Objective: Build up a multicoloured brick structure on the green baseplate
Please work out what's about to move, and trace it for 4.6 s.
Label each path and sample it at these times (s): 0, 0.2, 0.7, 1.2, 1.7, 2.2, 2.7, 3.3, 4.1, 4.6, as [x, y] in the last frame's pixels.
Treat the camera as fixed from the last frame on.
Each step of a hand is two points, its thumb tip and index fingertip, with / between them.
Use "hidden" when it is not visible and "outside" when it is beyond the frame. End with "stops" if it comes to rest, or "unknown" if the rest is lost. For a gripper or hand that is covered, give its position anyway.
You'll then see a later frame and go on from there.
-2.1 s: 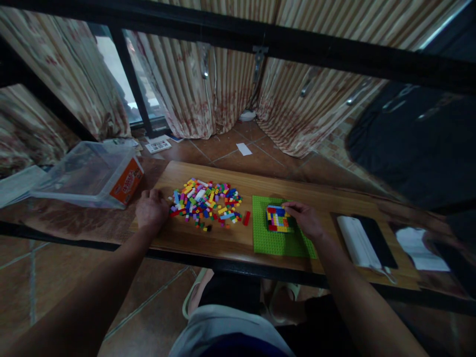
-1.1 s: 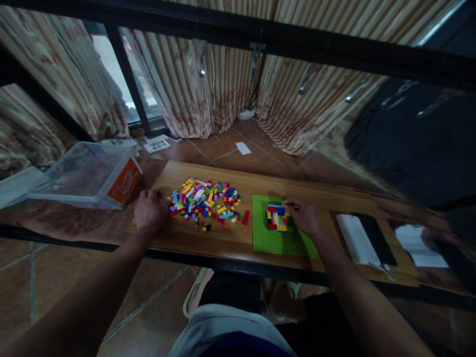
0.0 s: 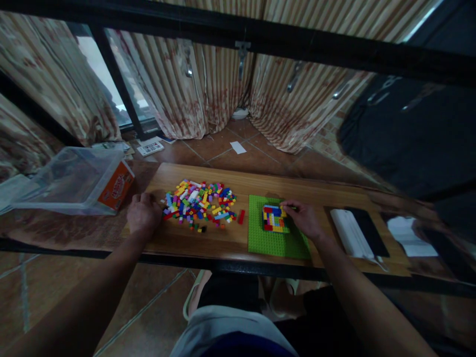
small yellow brick: [280, 205] [280, 205] [295, 204] [295, 204] [291, 204] [293, 202] [299, 199] [294, 202] [281, 206] [283, 205]
left hand: [153, 203]/[153, 199] [153, 202]/[152, 198] [151, 201]/[150, 196] [249, 204]/[252, 200] [277, 207]/[280, 203] [286, 218]/[287, 210] [288, 216]/[287, 212] [289, 219]/[287, 212] [276, 207]/[279, 197] [276, 207]/[279, 198]
right hand: [283, 206]/[280, 207] [281, 206]/[278, 208] [297, 204]/[292, 204] [297, 206]/[291, 206] [294, 203]/[288, 201] [297, 201]/[290, 199] [302, 198]/[296, 197] [297, 201]/[291, 201] [285, 207]/[277, 210] [288, 205]/[280, 204]

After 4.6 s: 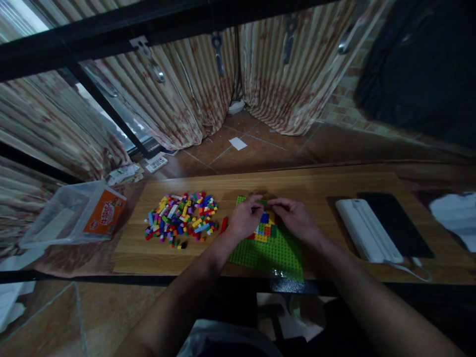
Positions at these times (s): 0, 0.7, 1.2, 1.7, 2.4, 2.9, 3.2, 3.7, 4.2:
long red brick: [224, 224] [224, 224] [224, 224] [224, 224] [224, 224] [221, 226] [222, 223] [261, 218] [262, 206]
left hand: [262, 210]/[265, 198] [265, 212]/[272, 200] [259, 210]/[263, 195] [252, 230]/[253, 218] [225, 236]/[226, 216] [221, 233]/[224, 222] [223, 229]/[225, 221] [257, 221]/[256, 213] [249, 202]/[252, 195]
right hand: [273, 206]/[265, 205] [277, 204]/[270, 203] [285, 211]/[278, 214] [276, 221]/[272, 219] [268, 215]/[263, 211] [276, 213]/[269, 211] [272, 215]/[265, 213] [259, 230]/[256, 211] [261, 217]/[258, 200]

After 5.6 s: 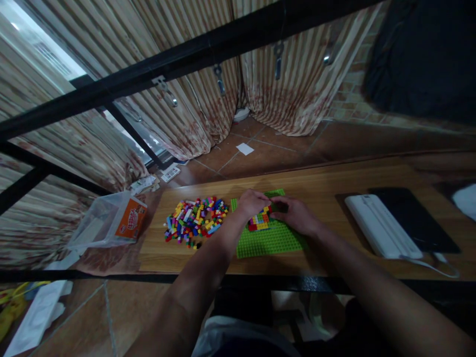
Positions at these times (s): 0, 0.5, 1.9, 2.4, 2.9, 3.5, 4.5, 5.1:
small purple brick: hidden hidden hidden hidden hidden hidden [258, 220] [261, 211]
left hand: [268, 203]/[269, 203] [270, 203]/[269, 205] [196, 221]/[198, 217] [148, 235]/[149, 229] [154, 229]/[155, 224] [160, 228]/[164, 224] stops
right hand: [271, 215]/[268, 203] [276, 211]/[270, 206] [284, 217]/[281, 207] [240, 257]/[235, 252] [217, 235]/[214, 232] [212, 220]/[210, 221] [256, 224]/[259, 219] [262, 215]/[260, 210]

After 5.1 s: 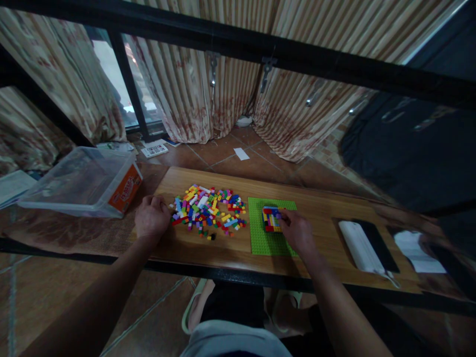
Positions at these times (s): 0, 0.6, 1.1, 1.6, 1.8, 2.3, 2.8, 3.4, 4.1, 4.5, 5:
small yellow brick: hidden hidden hidden hidden hidden hidden [231, 219] [258, 239] [269, 230] [285, 222] [277, 218]
right hand: [282, 219]/[277, 214] [282, 211]/[286, 208] unknown

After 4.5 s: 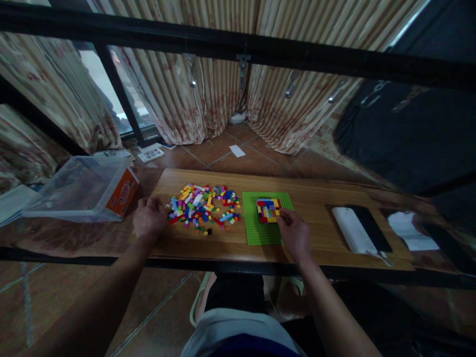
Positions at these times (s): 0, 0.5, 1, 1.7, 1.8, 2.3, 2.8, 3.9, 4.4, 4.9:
small yellow brick: [277, 212] [270, 210] [266, 209] hidden hidden hidden hidden hidden hidden hidden
small white brick: hidden hidden hidden hidden hidden hidden hidden [236, 215] [265, 209] [264, 207]
right hand: [278, 215]/[278, 211] [271, 210]/[270, 208] [269, 211]/[267, 212] [279, 219]/[275, 209] [280, 222]/[274, 213] [241, 232]/[236, 228] [216, 210]/[210, 208] [238, 218]/[235, 214] [267, 209]/[267, 209] [266, 209]/[264, 209]

